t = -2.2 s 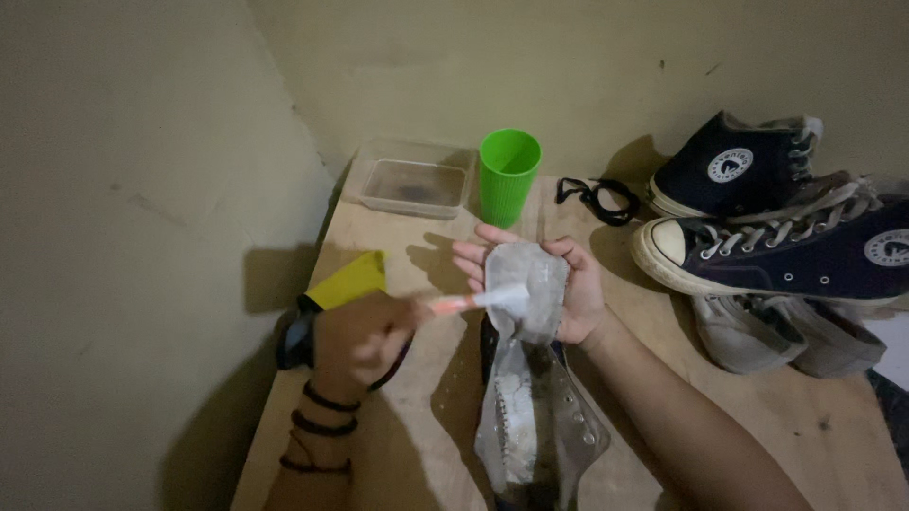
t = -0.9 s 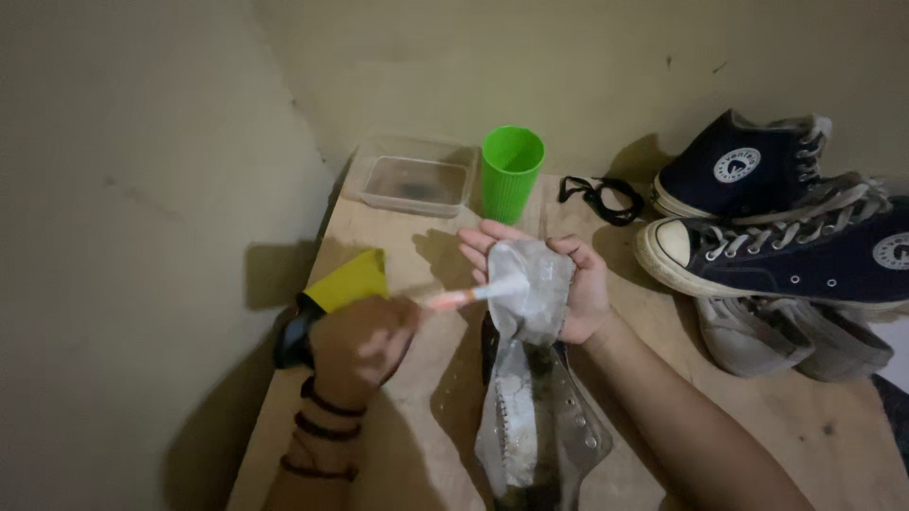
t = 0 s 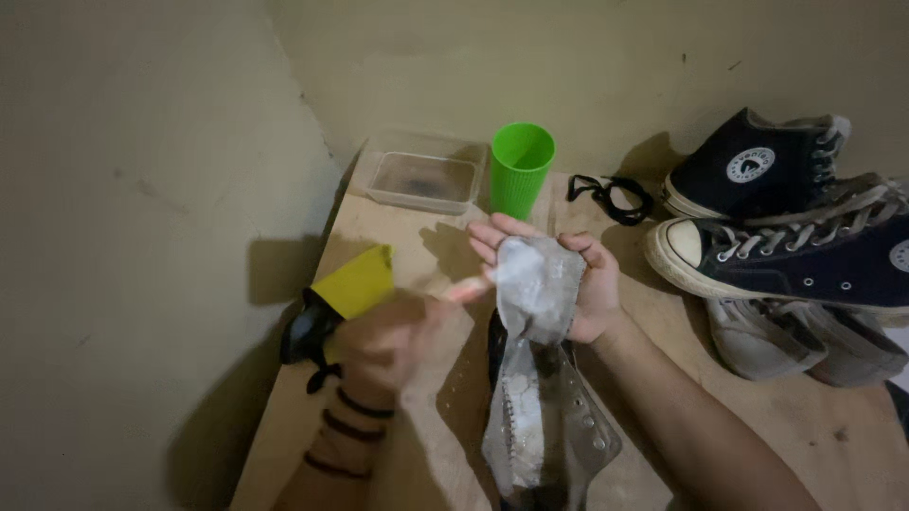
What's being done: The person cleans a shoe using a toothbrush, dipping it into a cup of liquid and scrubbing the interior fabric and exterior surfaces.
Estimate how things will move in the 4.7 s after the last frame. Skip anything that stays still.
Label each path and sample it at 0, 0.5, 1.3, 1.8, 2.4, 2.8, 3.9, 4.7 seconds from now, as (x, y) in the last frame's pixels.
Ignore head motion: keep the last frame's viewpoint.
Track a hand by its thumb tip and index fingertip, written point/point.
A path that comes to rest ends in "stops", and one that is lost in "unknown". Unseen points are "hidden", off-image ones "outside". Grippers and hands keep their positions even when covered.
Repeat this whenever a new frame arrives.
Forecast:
orange and white toothbrush: (477, 284) (491, 289) (529, 296) (488, 271) (505, 296) (501, 302) (497, 322) (495, 326)
left hand: (432, 323)/(431, 309) (477, 320)/(460, 315) (489, 316)/(473, 313) (462, 292)/(453, 298) (476, 316)/(464, 317) (468, 321)/(454, 302) (476, 347)/(465, 337) (462, 337)/(453, 321)
right hand: (567, 239)/(491, 215) (577, 226)/(489, 215) (606, 204)/(485, 218) (585, 217)/(492, 214) (565, 245)/(494, 212) (570, 244)/(497, 210) (573, 240)/(501, 207) (594, 213)/(499, 208)

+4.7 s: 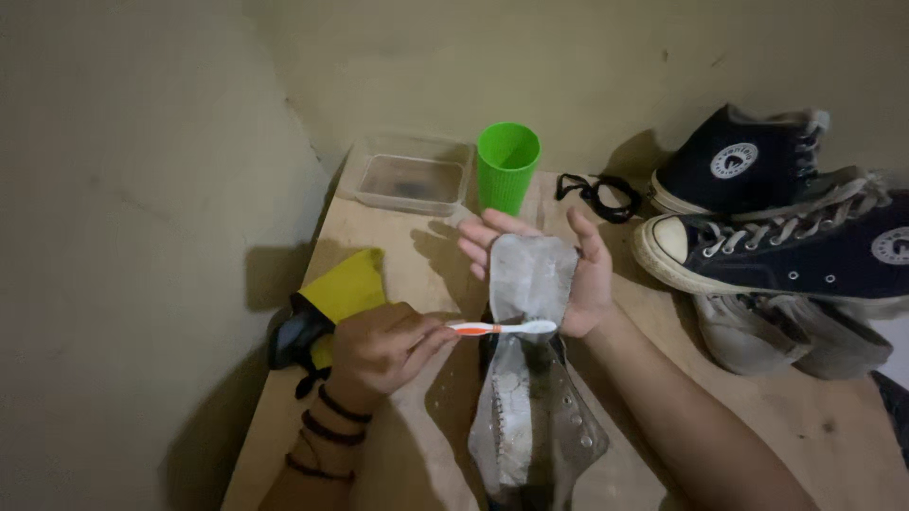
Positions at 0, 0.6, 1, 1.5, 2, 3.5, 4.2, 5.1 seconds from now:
orange and white toothbrush: (481, 328) (486, 295) (489, 298) (467, 301) (462, 311) (470, 329) (472, 301) (499, 311)
left hand: (449, 340)/(440, 323) (457, 297)/(424, 294) (458, 287)/(428, 283) (436, 304)/(427, 298) (432, 313)/(421, 309) (445, 313)/(415, 306) (457, 295)/(411, 289) (497, 284)/(473, 277)
right hand: (577, 213)/(483, 210) (596, 202)/(473, 223) (592, 202)/(471, 223) (573, 203)/(474, 225) (531, 301)/(522, 283) (548, 283)/(532, 293) (536, 280)/(514, 289) (539, 273)/(522, 295)

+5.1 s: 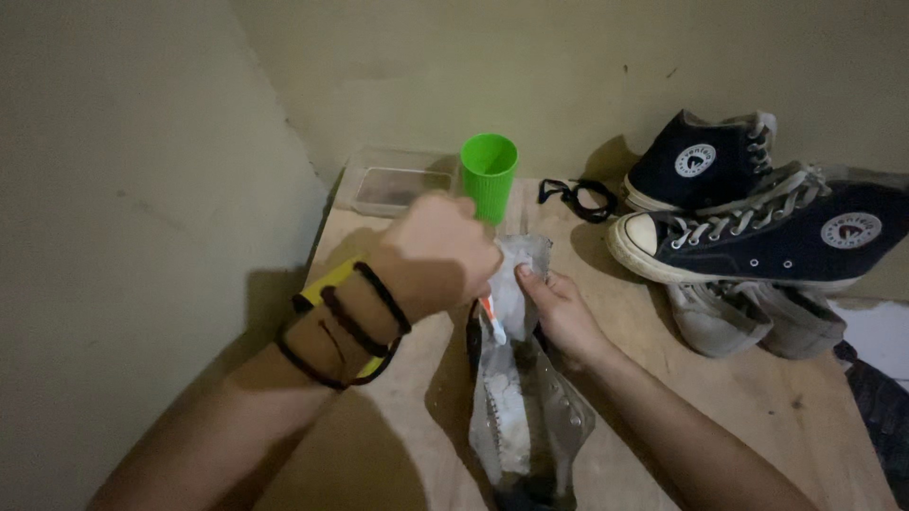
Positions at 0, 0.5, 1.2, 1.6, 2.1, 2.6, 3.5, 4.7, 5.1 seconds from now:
orange and white toothbrush: (484, 299) (484, 302) (476, 282) (469, 284) (480, 299) (474, 245) (481, 255) (489, 278) (498, 283)
left hand: (482, 275)/(459, 269) (478, 256)/(466, 269) (468, 275)/(451, 247) (463, 272)/(443, 246) (482, 272)/(459, 254) (474, 228)/(454, 207) (484, 221)/(474, 208) (485, 238)/(476, 218) (507, 241)/(503, 228)
right hand: (522, 265)/(508, 287) (521, 263)/(506, 282) (535, 320)/(560, 262) (521, 363)/(522, 280) (523, 369)/(527, 277) stops

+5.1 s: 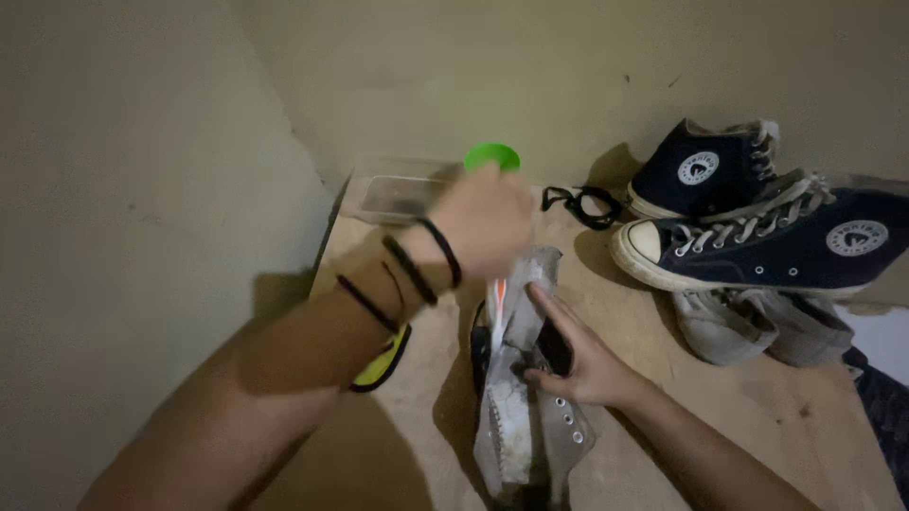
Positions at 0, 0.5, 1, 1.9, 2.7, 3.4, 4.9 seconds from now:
orange and white toothbrush: (501, 291) (505, 294) (509, 274) (450, 140) (481, 175) (437, 220) (452, 311)
left hand: (510, 249)/(507, 236) (509, 248)/(506, 232) (521, 246)/(522, 224) (451, 129)/(426, 118) (482, 146)/(469, 149) (408, 230)/(403, 220) (434, 305)/(425, 296)

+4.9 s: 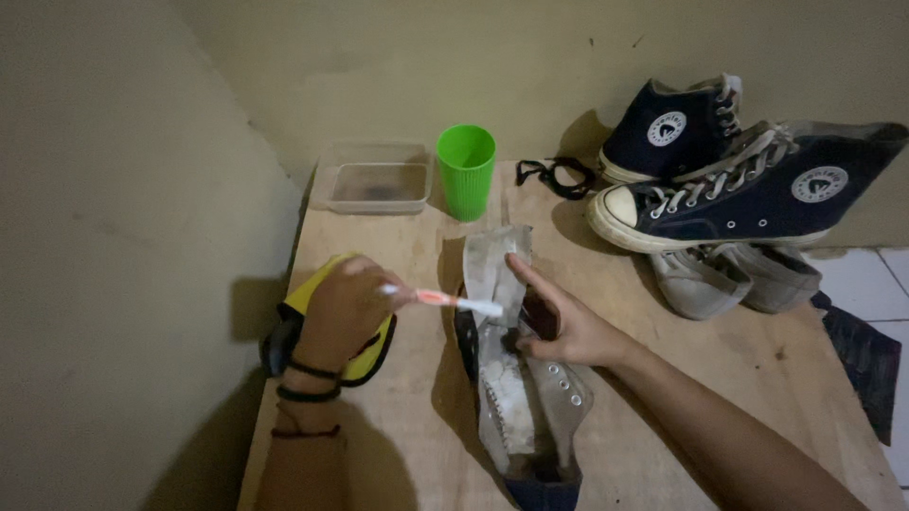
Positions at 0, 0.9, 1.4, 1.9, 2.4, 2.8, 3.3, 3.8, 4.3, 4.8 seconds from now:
orange and white toothbrush: (438, 298) (473, 287) (481, 288) (492, 279) (497, 276) (510, 283) (490, 249) (482, 225) (478, 230) (477, 245)
left hand: (418, 293)/(408, 285) (466, 267)/(461, 249) (488, 258)/(478, 255) (495, 243)/(486, 252) (506, 259)/(493, 254) (505, 257)/(501, 235) (480, 216)/(473, 211) (471, 207)/(462, 198) (464, 216)/(463, 211) (464, 226)/(462, 221)
right hand: (522, 348)/(514, 257) (480, 293)/(476, 255) (500, 276)/(490, 246) (501, 275)/(491, 260) (499, 276)/(492, 256) (506, 274)/(494, 260) (512, 266)/(492, 254) (517, 260)/(490, 254) stops

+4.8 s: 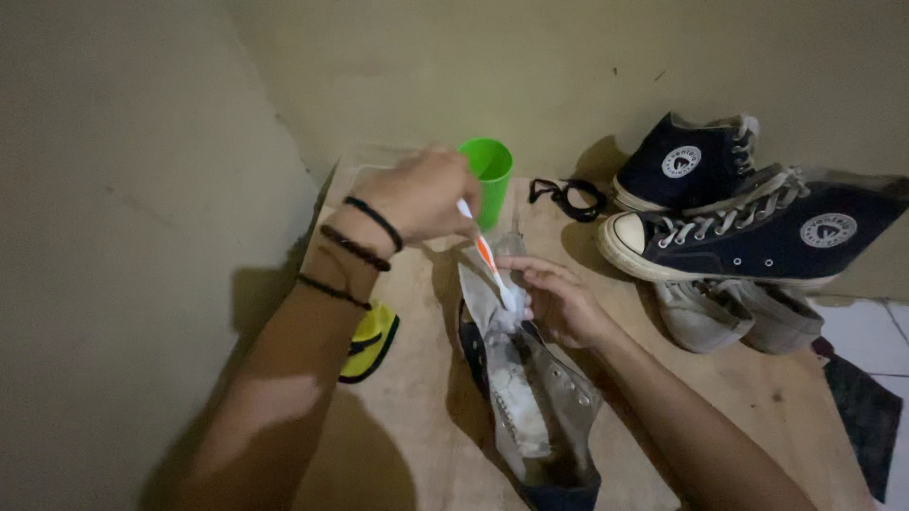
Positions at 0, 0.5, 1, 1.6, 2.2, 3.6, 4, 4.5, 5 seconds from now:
orange and white toothbrush: (486, 253) (481, 262) (490, 269) (523, 308) (522, 289) hidden (451, 284) (502, 307) (547, 400)
unlaced navy sneaker with grey lining: (530, 387) (529, 381) (524, 367) (524, 369) (523, 360) (532, 370) (531, 371) (518, 374) (508, 321)
left hand: (475, 232)/(473, 228) (471, 240)/(469, 232) (490, 245)/(485, 240) (531, 275)/(524, 274) (542, 259)/(528, 256) (532, 276)/(525, 283) (433, 282)/(401, 283) (504, 349)/(473, 332) (515, 388)/(484, 369)
right hand: (526, 273)/(496, 258) (527, 270)/(497, 255) (529, 263)/(505, 244) (533, 257)/(512, 231) (537, 261)/(517, 232) (538, 253)/(516, 241) (556, 322)/(536, 255) (507, 495)/(534, 401) (603, 359)/(598, 327)

